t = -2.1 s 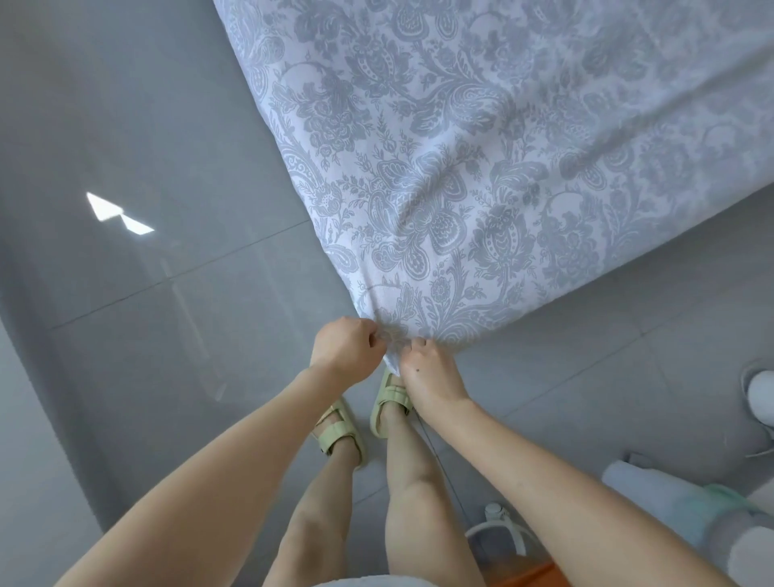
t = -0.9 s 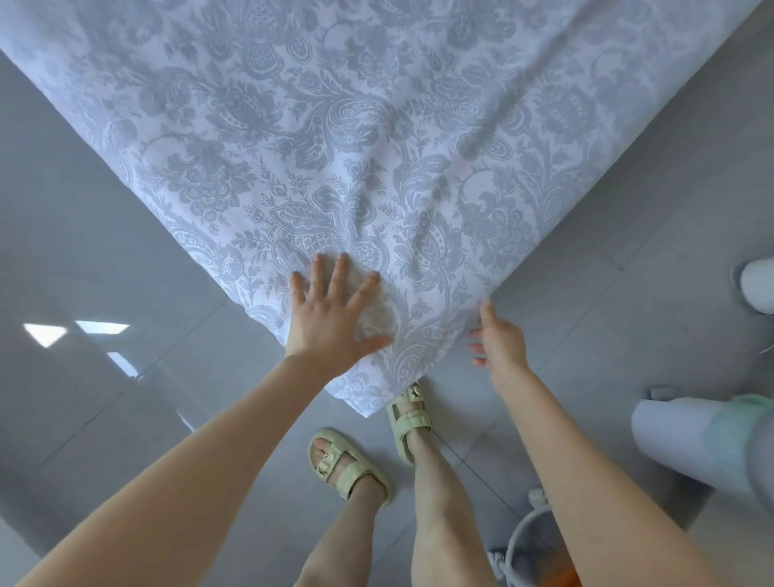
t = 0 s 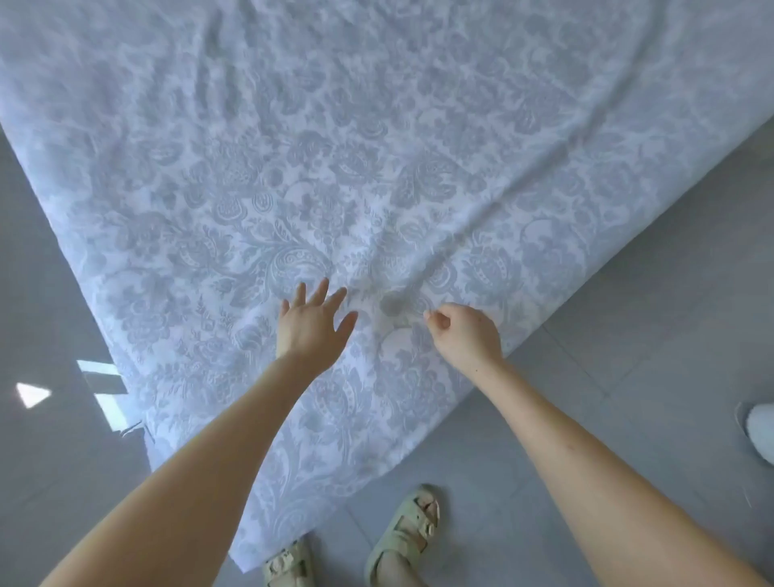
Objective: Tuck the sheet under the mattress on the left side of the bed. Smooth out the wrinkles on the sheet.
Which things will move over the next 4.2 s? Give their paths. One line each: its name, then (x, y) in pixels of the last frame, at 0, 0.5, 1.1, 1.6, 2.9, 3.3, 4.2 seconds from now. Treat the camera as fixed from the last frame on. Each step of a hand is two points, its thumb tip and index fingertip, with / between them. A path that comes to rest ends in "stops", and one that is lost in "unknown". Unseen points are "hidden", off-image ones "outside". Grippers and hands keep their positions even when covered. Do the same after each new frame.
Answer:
grey and white floral bed sheet: (351, 194) (368, 119) (453, 114) (523, 134) (522, 126) (540, 86) (623, 47)
left hand: (353, 309)/(342, 282) (330, 199)/(312, 179) (427, 165)/(405, 156) (530, 205)/(502, 183) (558, 236)/(543, 224) (468, 56)/(446, 46) (694, 27)/(684, 13)
right hand: (431, 309)/(444, 336) (372, 223)/(367, 198) (436, 179)/(432, 154) (566, 209)/(542, 192) (623, 225)/(592, 231) (490, 69)/(479, 45) (761, 14)/(766, 5)

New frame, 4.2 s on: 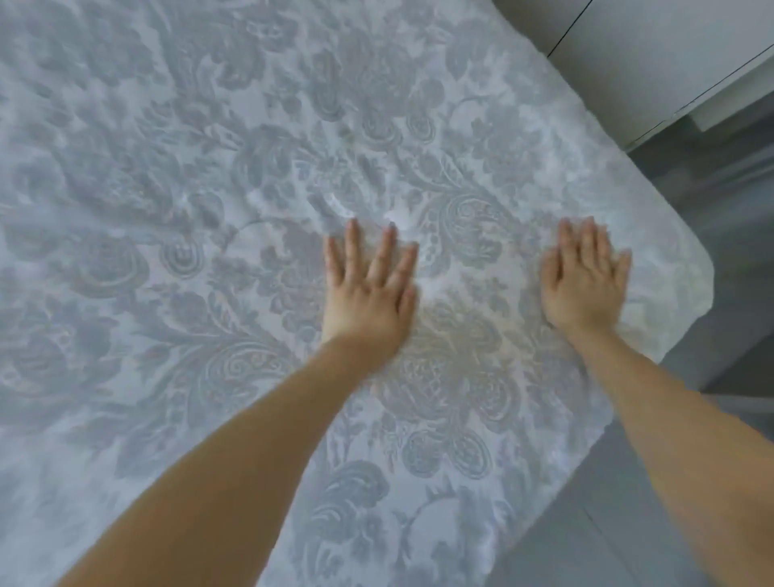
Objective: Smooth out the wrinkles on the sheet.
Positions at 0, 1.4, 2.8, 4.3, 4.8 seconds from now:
grey and white floral bed sheet: (302, 266) outside outside outside hidden

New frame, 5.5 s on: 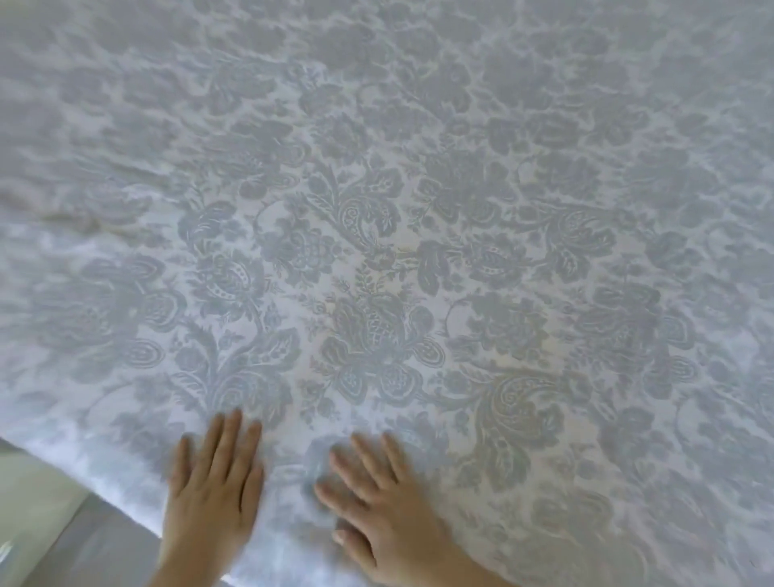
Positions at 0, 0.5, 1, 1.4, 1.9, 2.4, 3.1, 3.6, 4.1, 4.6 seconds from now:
grey and white floral bed sheet: (399, 266) (254, 214) (155, 171) (192, 175) (376, 172) (587, 263) outside outside outside outside
left hand: (256, 471)/(254, 424) (129, 230)/(117, 198) (7, 177)/(21, 173) outside (322, 288)/(339, 270) (491, 231)/(494, 206) (707, 325)/(689, 294) outside outside outside
right hand: (332, 521)/(316, 477) (383, 198)/(417, 186) (203, 150)/(225, 129) outside (418, 304)/(440, 289) (522, 275)/(535, 251) (703, 415)/(692, 381) outside outside outside

